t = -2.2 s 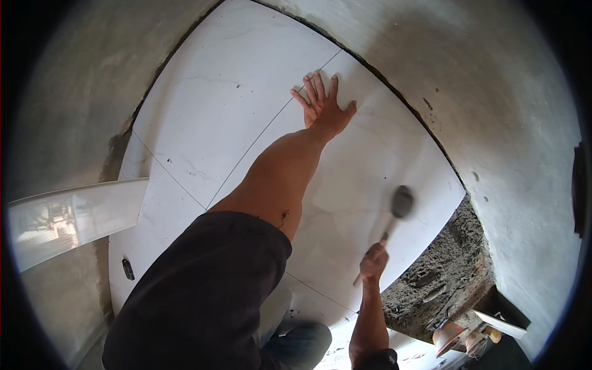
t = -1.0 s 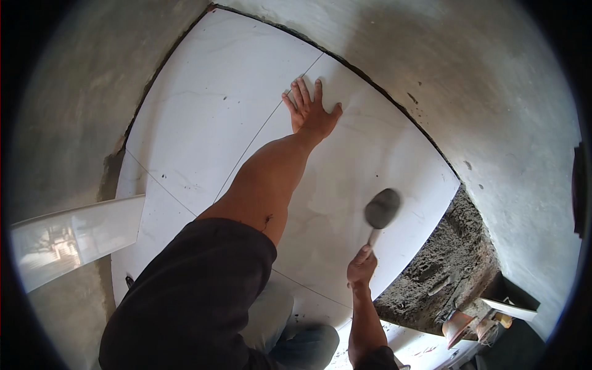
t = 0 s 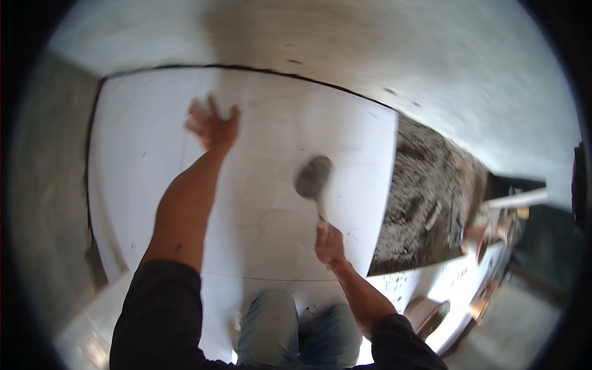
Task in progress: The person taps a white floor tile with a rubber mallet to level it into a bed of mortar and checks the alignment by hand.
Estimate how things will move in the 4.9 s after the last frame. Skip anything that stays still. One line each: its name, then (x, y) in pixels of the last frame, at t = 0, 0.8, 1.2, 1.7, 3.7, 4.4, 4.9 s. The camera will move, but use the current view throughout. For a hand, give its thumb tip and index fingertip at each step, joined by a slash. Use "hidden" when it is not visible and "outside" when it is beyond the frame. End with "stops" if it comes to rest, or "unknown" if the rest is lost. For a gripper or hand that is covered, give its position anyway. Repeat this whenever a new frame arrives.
rubber mallet with wooden handle: (315, 188) (303, 167) (348, 149) (325, 160) (365, 185) (391, 140) (369, 149)
left hand: (235, 108)/(208, 96) (204, 141)/(178, 130) (212, 141)/(182, 134) (280, 182)/(264, 158) (315, 206)/(313, 184) (321, 204)/(316, 175) (316, 148)/(311, 122)
right hand: (318, 220)/(318, 228) (315, 217)/(309, 221) (330, 196)/(319, 205) (331, 212)/(328, 214) (350, 213)/(333, 194) (367, 194)/(357, 202) (373, 183)/(367, 188)

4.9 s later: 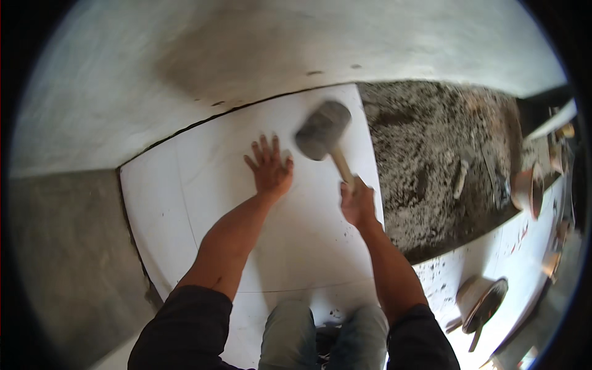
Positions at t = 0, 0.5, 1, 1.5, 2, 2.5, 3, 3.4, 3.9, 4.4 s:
rubber mallet with wooden handle: (328, 141) (351, 147) (339, 154) (247, 132) (241, 140) (236, 146) (247, 153) (256, 148) (269, 142) (291, 135)
left hand: (289, 158)/(274, 137) (252, 151)/(231, 140) (194, 147)/(175, 144) (198, 147)/(180, 141) unknown
right hand: (343, 176)/(346, 182) (353, 187)/(362, 200) (342, 192)/(357, 199) (268, 173)/(281, 178) (264, 180)/(280, 184) (259, 190)/(276, 195) (262, 200)/(278, 206) (269, 196)/(280, 211) (285, 194)/(300, 207) (300, 191)/(304, 200)

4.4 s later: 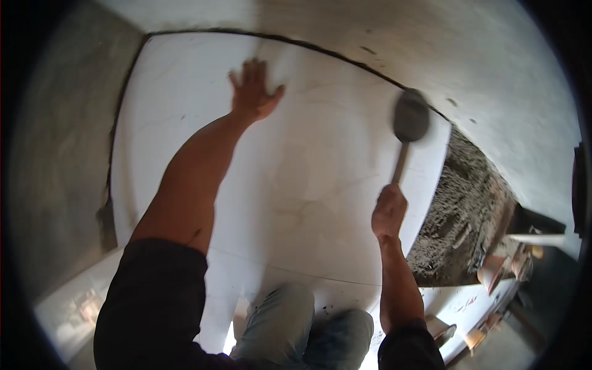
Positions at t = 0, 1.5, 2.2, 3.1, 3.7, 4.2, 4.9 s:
rubber mallet with wooden handle: (408, 131) (423, 139) (379, 147) (383, 192) (375, 221) (304, 246) (284, 238)
left hand: (281, 87)/(261, 62) (274, 67)/(262, 45) (241, 266)/(219, 250) (353, 283)/(370, 260) (299, 247)/(289, 220) (275, 225)/(258, 208) (275, 222)/(250, 208)
right hand: (389, 185)/(379, 192) (415, 182)/(396, 197) (374, 192)/(383, 202) (378, 201)/(381, 201) (355, 265)/(357, 270) (314, 291)/(326, 290) (312, 288)/(320, 287)

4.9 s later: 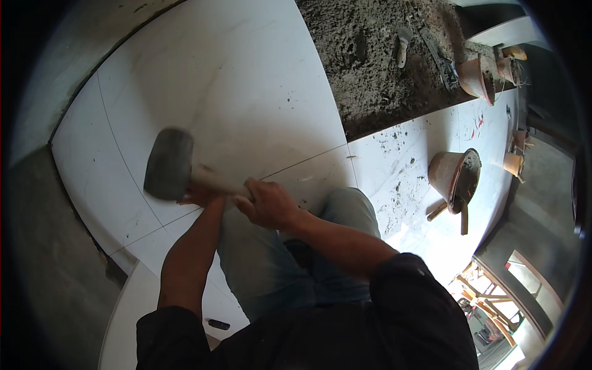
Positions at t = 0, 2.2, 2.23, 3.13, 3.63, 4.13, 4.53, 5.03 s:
rubber mallet with wooden handle: (181, 170) (258, 127) (264, 123) (266, 119) (283, 104) (279, 129) (244, 155) (294, 133)
left hand: (204, 167)/(176, 173) (215, 159)/(187, 161) (214, 161)/(187, 163) (216, 152)/(192, 164) (239, 149)/(212, 152) (236, 152)/(208, 154) (231, 153)/(203, 155) (231, 152)/(204, 155)
right hand: (242, 195)/(258, 190) (284, 153)/(296, 160) (282, 150)/(294, 160) (297, 146)/(309, 152) (301, 144)/(312, 151) (298, 158)/(308, 157) (293, 183)/(305, 174) (316, 162)/(324, 165)

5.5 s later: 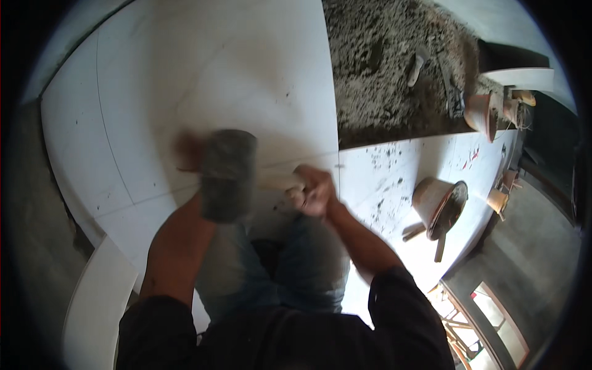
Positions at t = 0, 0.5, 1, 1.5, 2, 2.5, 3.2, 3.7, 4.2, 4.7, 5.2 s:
rubber mallet with wooden handle: (241, 179) (328, 97) (420, 152) (292, 101) (281, 67) (289, 28) (289, 30) (296, 38) (303, 29) (165, 38) (154, 28)
left hand: (211, 132)/(185, 128) (215, 138)/(187, 135) (275, 163)/(284, 135) (259, 168)/(263, 133) (265, 171)/(272, 143) (190, 89)/(174, 68) (126, 35)/(106, 39) (130, 55)/(109, 62) unknown
right hand: (293, 166)/(301, 163) (333, 161)/(336, 169) (388, 195)/(359, 202) (293, 141)/(305, 142) (290, 94)/(298, 103) (284, 54)/(298, 67) (285, 55)/(301, 69) (288, 58)/(306, 69) (291, 53)/(314, 64) (171, 31)/(185, 33) (164, 32)/(180, 35)

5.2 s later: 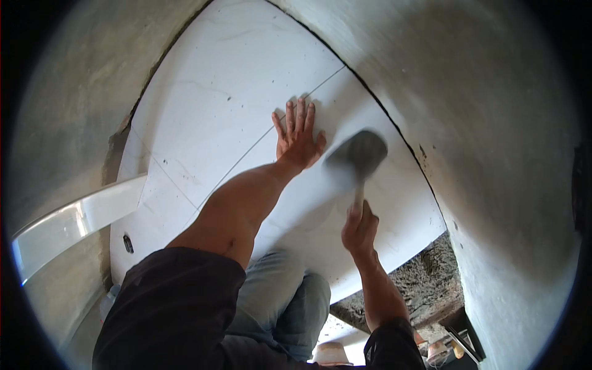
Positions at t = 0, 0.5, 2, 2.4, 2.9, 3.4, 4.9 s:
rubber mallet with wooden handle: (358, 168) (354, 172) (366, 205) (355, 212) (361, 205) (367, 203) (361, 239)
left hand: (322, 135)/(311, 105) (320, 136)/(309, 107) (333, 132)/(327, 98) (334, 132)/(328, 98) (334, 131)/(329, 98) (340, 134)/(335, 99) (343, 128)/(335, 96)
right hand: (356, 199)/(356, 205) (345, 204)/(346, 210) (345, 228)/(345, 234) (343, 229)/(344, 240) (346, 230)/(347, 239) (357, 233)/(357, 242) (342, 253)/(346, 261)

